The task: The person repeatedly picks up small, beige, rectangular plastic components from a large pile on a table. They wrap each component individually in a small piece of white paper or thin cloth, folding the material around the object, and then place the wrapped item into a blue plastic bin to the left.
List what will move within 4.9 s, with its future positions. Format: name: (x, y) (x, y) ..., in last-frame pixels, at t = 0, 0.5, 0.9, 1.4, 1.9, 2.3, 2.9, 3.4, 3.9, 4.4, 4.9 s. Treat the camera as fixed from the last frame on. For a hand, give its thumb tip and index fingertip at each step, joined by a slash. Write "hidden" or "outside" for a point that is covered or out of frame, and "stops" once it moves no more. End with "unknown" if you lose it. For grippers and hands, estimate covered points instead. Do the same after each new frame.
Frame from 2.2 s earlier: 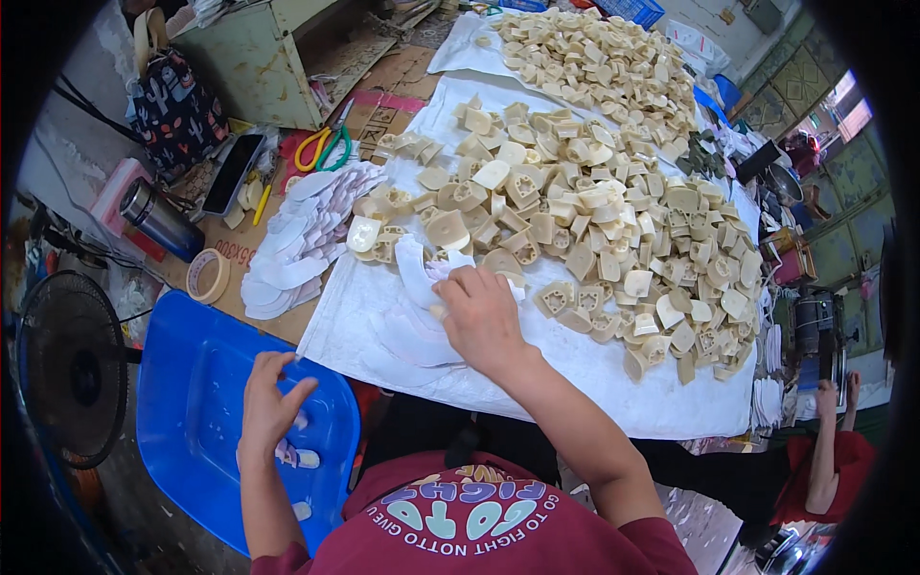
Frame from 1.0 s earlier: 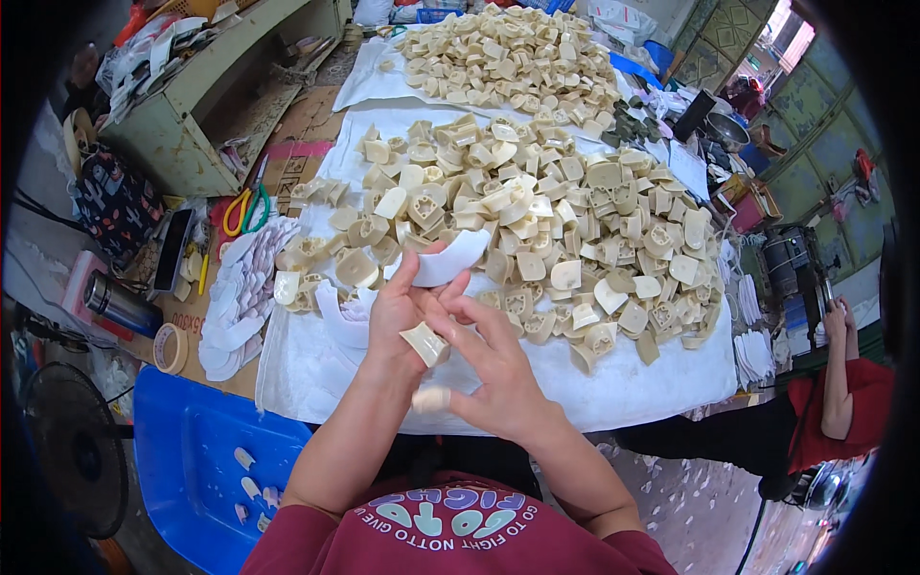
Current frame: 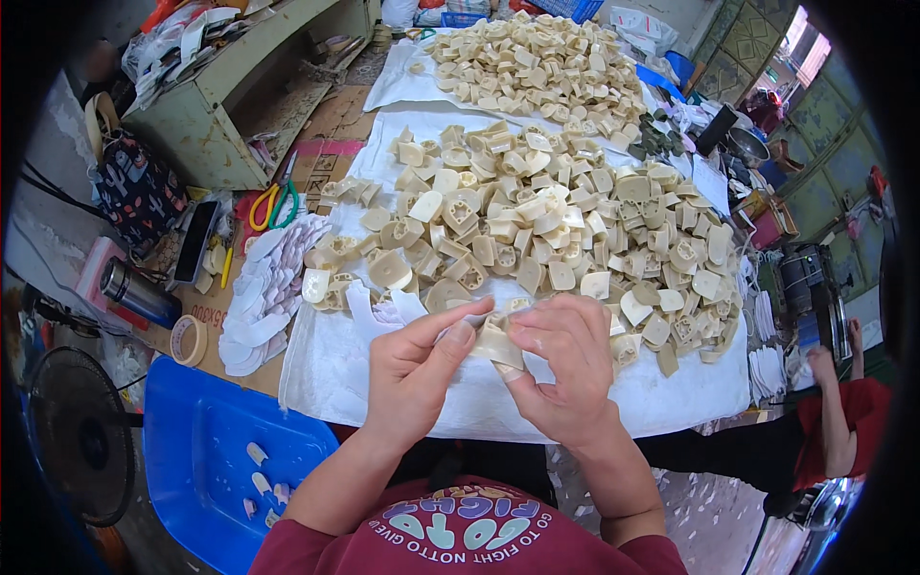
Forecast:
beige plastic heel-shaped component: (496, 344) (492, 345) (481, 368) (487, 342) (455, 352) (480, 386) (474, 350) (471, 353) (490, 321) (461, 348) (470, 356)
white and lilac wrapping strip: (476, 321) (480, 334) (466, 359) (469, 329) (460, 327) (497, 366) (462, 346) (472, 343) (481, 312) (458, 328) (467, 362)
left hand: (461, 322)/(483, 305) (465, 347)/(477, 334) (473, 347)/(488, 305) (470, 344)/(476, 332) (449, 377)/(450, 362) (457, 402)/(472, 392) (462, 364)/(468, 351) (471, 361)/(470, 349) (475, 349)/(464, 299) (434, 319)/(442, 274) (460, 318)/(459, 271)
right hand: (511, 357)/(517, 335) (511, 361)/(509, 339) (497, 366)/(497, 351) (478, 359)/(488, 338) (489, 388)/(508, 323) (532, 379)/(509, 353) (491, 384)/(489, 349) (492, 364)/(494, 347) (503, 347)/(507, 331) (476, 366)/(464, 309) (479, 335)/(458, 306)

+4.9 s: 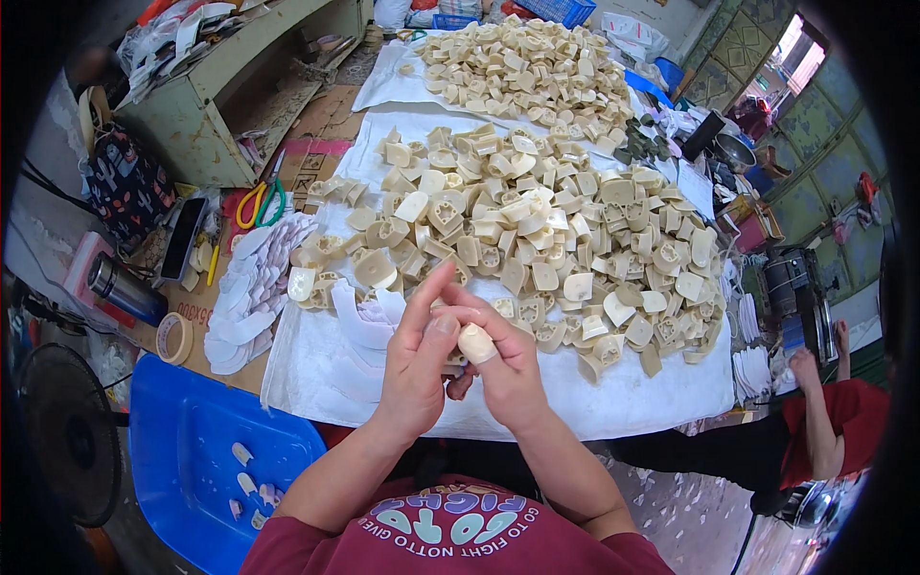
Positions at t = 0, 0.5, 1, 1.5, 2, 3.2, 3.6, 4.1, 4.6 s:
beige plastic heel-shaped component: (454, 354) (463, 337) (460, 348) (469, 357) (473, 336) (481, 351) (438, 390) (321, 448) (255, 475)
white and lilac wrapping strip: (451, 359) (447, 332) (473, 348) (473, 341) (476, 315) (486, 334) (442, 369) (322, 441) (255, 475)
white and lilac wrapping strip: hidden hidden hidden hidden hidden hidden hidden (378, 304) (363, 315)
left hand: (445, 316)/(444, 270) (436, 346)/(429, 273) (468, 382)/(438, 267) (453, 377)/(467, 323) (483, 351)/(459, 318) (461, 345)/(477, 314) (414, 333)/(438, 334) (258, 434)/(250, 434) (369, 361)/(363, 345)
right hand: (464, 333)/(443, 305) (450, 366)/(445, 304) (493, 345)/(471, 297) (493, 340)/(475, 327) (505, 311)/(476, 298) (486, 354)/(479, 366) (442, 372)/(425, 394) (383, 342)/(379, 332) (400, 318)/(396, 306)

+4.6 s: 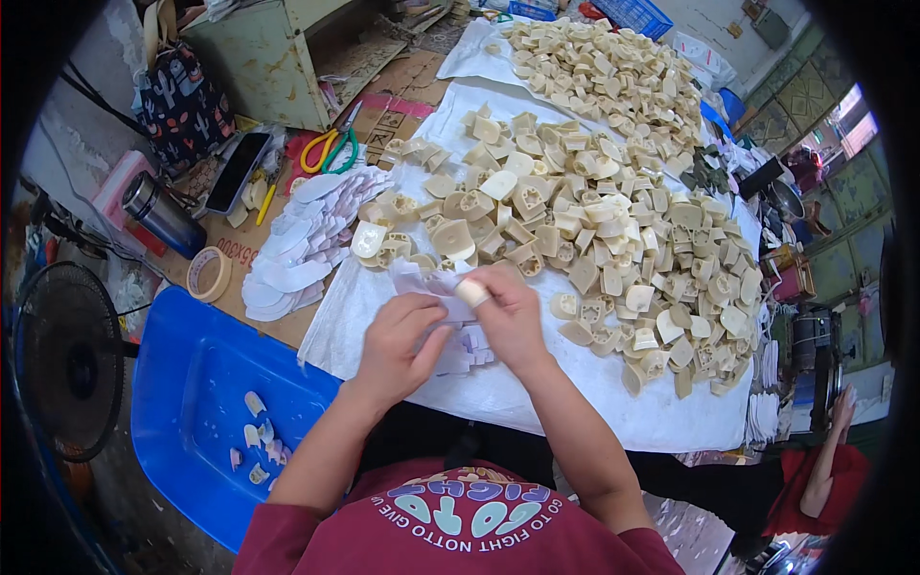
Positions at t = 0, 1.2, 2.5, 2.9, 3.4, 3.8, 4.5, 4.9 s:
beige plastic heel-shaped component: (592, 310) (616, 289) (542, 340) (540, 343) (535, 348) (544, 337) (535, 356) (546, 368)
white and lilac wrapping strip: (436, 285) (498, 289) (516, 317) (530, 331) (520, 337) (531, 320) (568, 325) (574, 356)
left hand: (433, 333)/(431, 316) (479, 278)/(497, 270) (514, 319)/(531, 311) (515, 342)/(526, 328) (528, 332)/(546, 301) (530, 329)/(533, 319) (516, 379)/(524, 366) (523, 379)/(540, 374)
right hand: (473, 294)/(470, 282) (619, 309)/(623, 296) (554, 365)/(567, 338) (551, 366)/(558, 341) (538, 362)/(548, 344) (532, 349)/(541, 334) (566, 376)/(611, 295) (598, 371)/(580, 349)

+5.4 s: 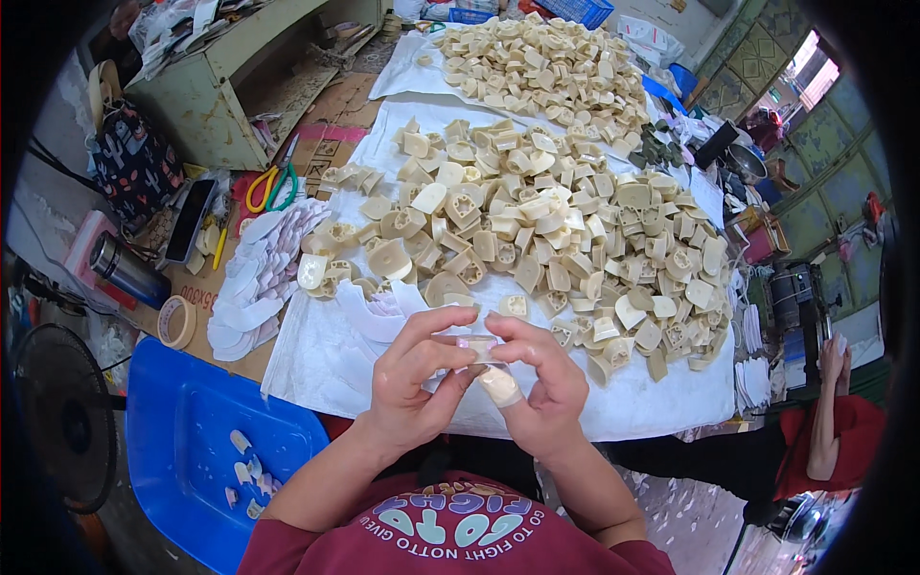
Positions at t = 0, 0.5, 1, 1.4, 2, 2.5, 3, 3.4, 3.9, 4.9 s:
beige plastic heel-shaped component: (479, 349) (479, 358) (469, 338) (463, 335) (472, 419) outside outside (535, 513) (510, 400) (463, 363)
white and lilac wrapping strip: (474, 342) (461, 341) (459, 335) (461, 316) (479, 410) outside outside (521, 517) (510, 384) (463, 346)
left hand: (467, 364)/(471, 353) (473, 349)/(467, 337) (462, 343)/(458, 302) (436, 317)/(452, 276) (461, 371)/(456, 300) (457, 549)/(436, 399) (478, 503)/(559, 493) (472, 457)/(543, 442) (496, 396)/(497, 356) (473, 365)/(459, 331)
right hand: (484, 377)/(495, 347) (493, 355)/(488, 335) (490, 351)/(488, 335) (483, 347)/(487, 296) (457, 415)/(449, 354) (477, 539)/(457, 482) (540, 469)/(503, 433) (528, 434)/(509, 411) (530, 371)/(510, 345) (491, 360)/(473, 322)

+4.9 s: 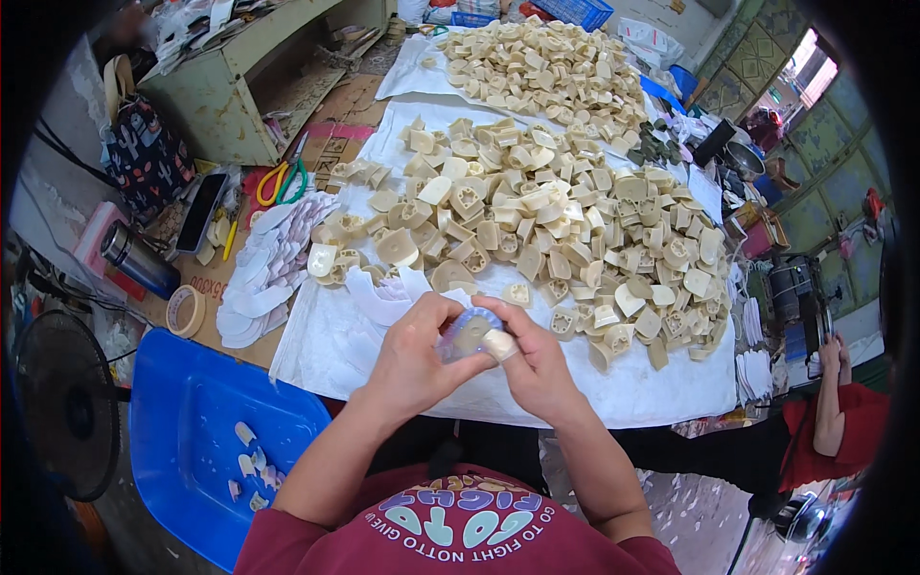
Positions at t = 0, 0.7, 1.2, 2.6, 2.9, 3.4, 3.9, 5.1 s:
beige plastic heel-shaped component: (469, 336) (424, 402) hidden (276, 461) stops
white and lilac wrapping strip: (469, 321) (425, 415) hidden (276, 461) stops
beige plastic heel-shaped component: (516, 293) (516, 293) (516, 293) (440, 372) (466, 358) (478, 353) (478, 333) (487, 337)
white and pink wrapping strip: hidden (377, 306) (368, 298) (449, 294) (447, 302) (435, 311) (461, 310) (476, 316)
left hand: (478, 347)/(464, 313) (406, 362)/(444, 369) (305, 386)/(290, 366) (430, 287)/(452, 277) (421, 294)/(448, 280) (436, 321)/(469, 292) (446, 320)/(465, 305) (474, 331)/(481, 320)
right hand: (495, 341)/(478, 304) (434, 390)/(430, 411) (412, 315)/(404, 307) (441, 403)/(451, 350) (472, 372)/(474, 338) (488, 359)/(497, 329) (498, 353)/(498, 322) (481, 349)/(486, 329)

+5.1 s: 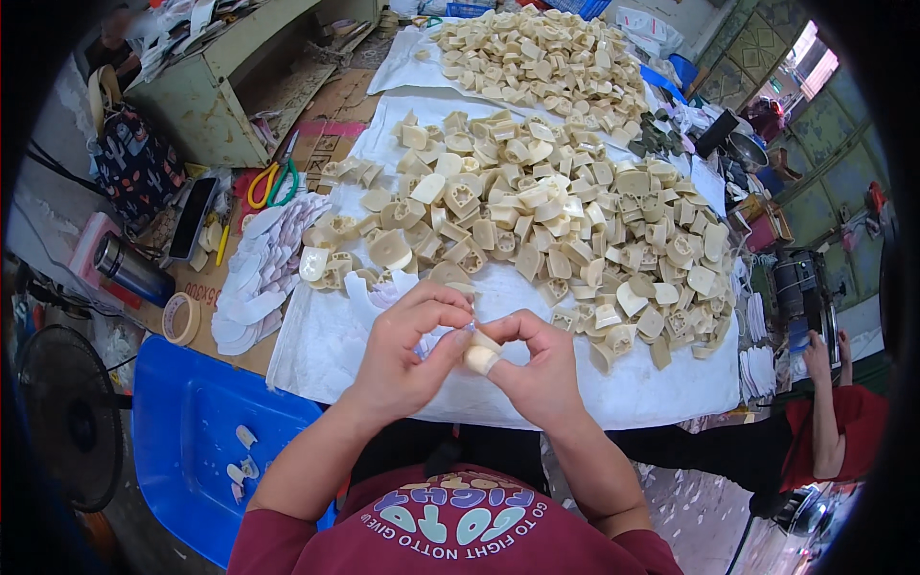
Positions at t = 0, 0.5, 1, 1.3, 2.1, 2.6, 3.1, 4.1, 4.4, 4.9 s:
beige plastic heel-shaped component: (483, 342) (473, 348) (489, 363) (482, 342) (473, 349) (478, 334) (470, 327) (480, 341) stops
white and pink wrapping strip: (469, 328) (456, 344) (509, 356) (469, 341) (483, 326) (478, 326) (463, 311) (464, 326) (469, 326) (493, 346)
left hand: (468, 339)/(475, 327) (462, 373)/(459, 355) (462, 386)/(478, 373) (465, 364)/(477, 351) (470, 335)/(463, 320) (469, 342)/(467, 312) (465, 328)/(467, 273) (459, 335)/(453, 258) (465, 342)/(449, 259) (488, 372)/(471, 263)
right hand: (476, 357)/(481, 335) (483, 372)/(496, 328) (533, 369)/(512, 348) (496, 363)/(496, 331) (496, 343)/(494, 322) (496, 345)/(496, 330) (482, 346)/(481, 292) (485, 355)/(472, 308) (476, 346)/(465, 306) (521, 306)/(496, 296)

